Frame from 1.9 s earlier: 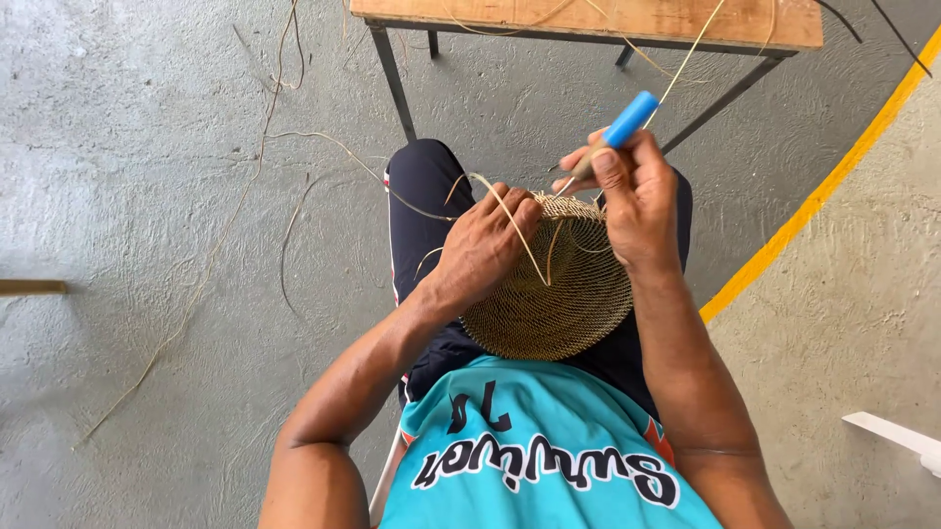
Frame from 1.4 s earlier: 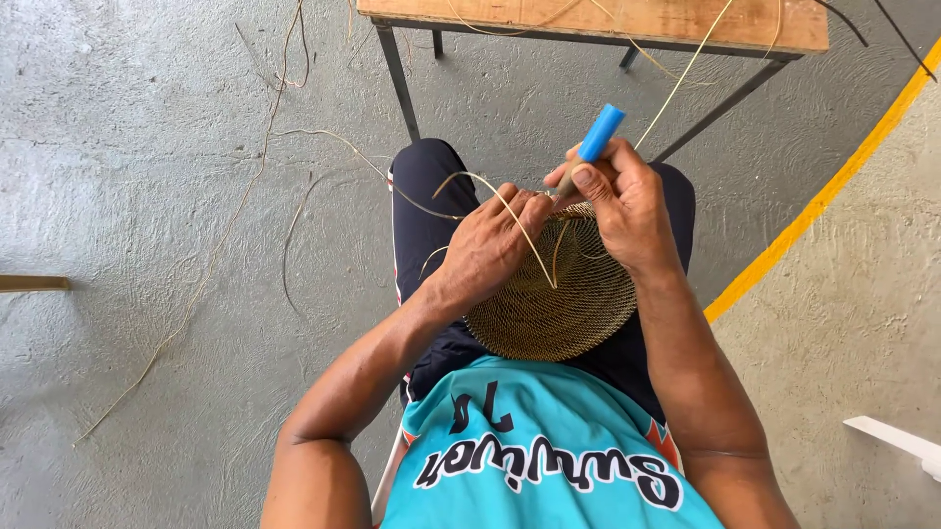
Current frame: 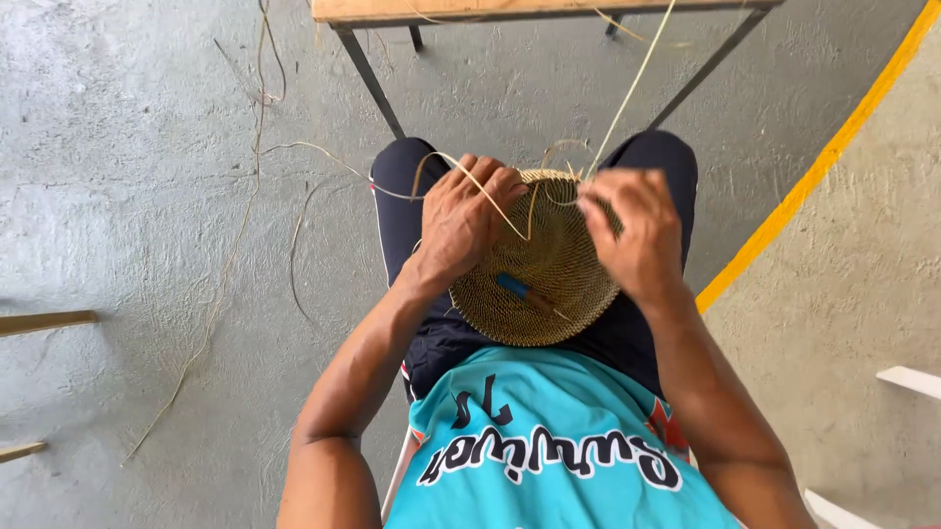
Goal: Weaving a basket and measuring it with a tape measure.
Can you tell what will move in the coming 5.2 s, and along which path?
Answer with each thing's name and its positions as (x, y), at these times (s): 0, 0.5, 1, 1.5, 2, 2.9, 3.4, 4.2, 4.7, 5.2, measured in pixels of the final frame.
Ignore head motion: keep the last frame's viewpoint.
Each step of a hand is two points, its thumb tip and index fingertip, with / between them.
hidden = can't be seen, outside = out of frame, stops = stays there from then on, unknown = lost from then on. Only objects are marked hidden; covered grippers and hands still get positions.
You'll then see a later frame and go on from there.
pale weaving strand: (493, 200) (474, 208) (487, 203) (498, 198) (522, 283) (519, 237) (668, 114) (578, 211) (589, 224) (597, 228)
left hand: (525, 194)/(518, 181) (520, 197)/(510, 187) (521, 198)/(522, 180) (525, 195)/(524, 185) (524, 190)/(524, 182) (536, 196)/(532, 188) (541, 201)/(537, 188) (522, 221)/(529, 181) (524, 226)/(530, 189) (526, 231)/(532, 192)
right hand: (576, 211)/(579, 196) (542, 187)/(551, 183) (551, 191)/(560, 180) (531, 235)/(530, 224) (486, 378)/(470, 365) (561, 162)/(532, 151) (800, 61)/(780, 56) (550, 183)/(549, 180) (549, 192)/(550, 188) (548, 195)/(551, 192)

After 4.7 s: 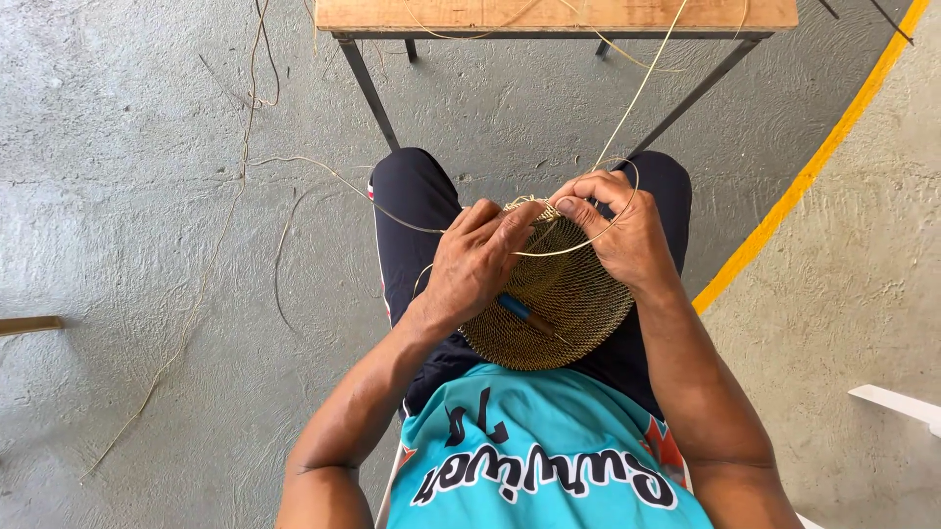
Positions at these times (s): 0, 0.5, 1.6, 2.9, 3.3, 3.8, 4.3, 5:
pale weaving strand: (595, 237) (603, 241) (609, 253) (600, 246) (562, 231) (591, 109) (627, 123) (548, 221)
left hand: (530, 237)/(539, 201) (532, 242)/(540, 204) (530, 244)/(538, 208) (526, 243)/(533, 215) (529, 234)/(534, 198) (483, 168)/(522, 171) (533, 233)/(546, 201) (533, 220)/(538, 195)
right hand: (556, 204)/(556, 200) (554, 207)/(556, 204) (556, 213)/(556, 208) (547, 207)/(548, 204) (560, 194)/(561, 183) (539, 229)/(533, 220) (576, 214)/(559, 220) (540, 277)/(537, 278)

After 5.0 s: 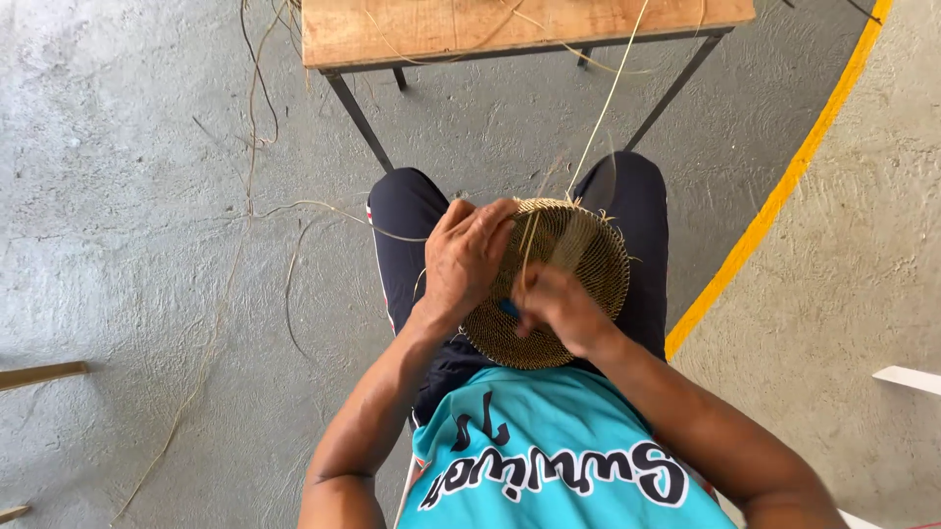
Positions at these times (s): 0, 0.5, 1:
pale weaving strand: (532, 228) (532, 226) (531, 191)
right hand: (530, 282)/(527, 283) (544, 221)/(545, 206) (552, 221)/(555, 202)

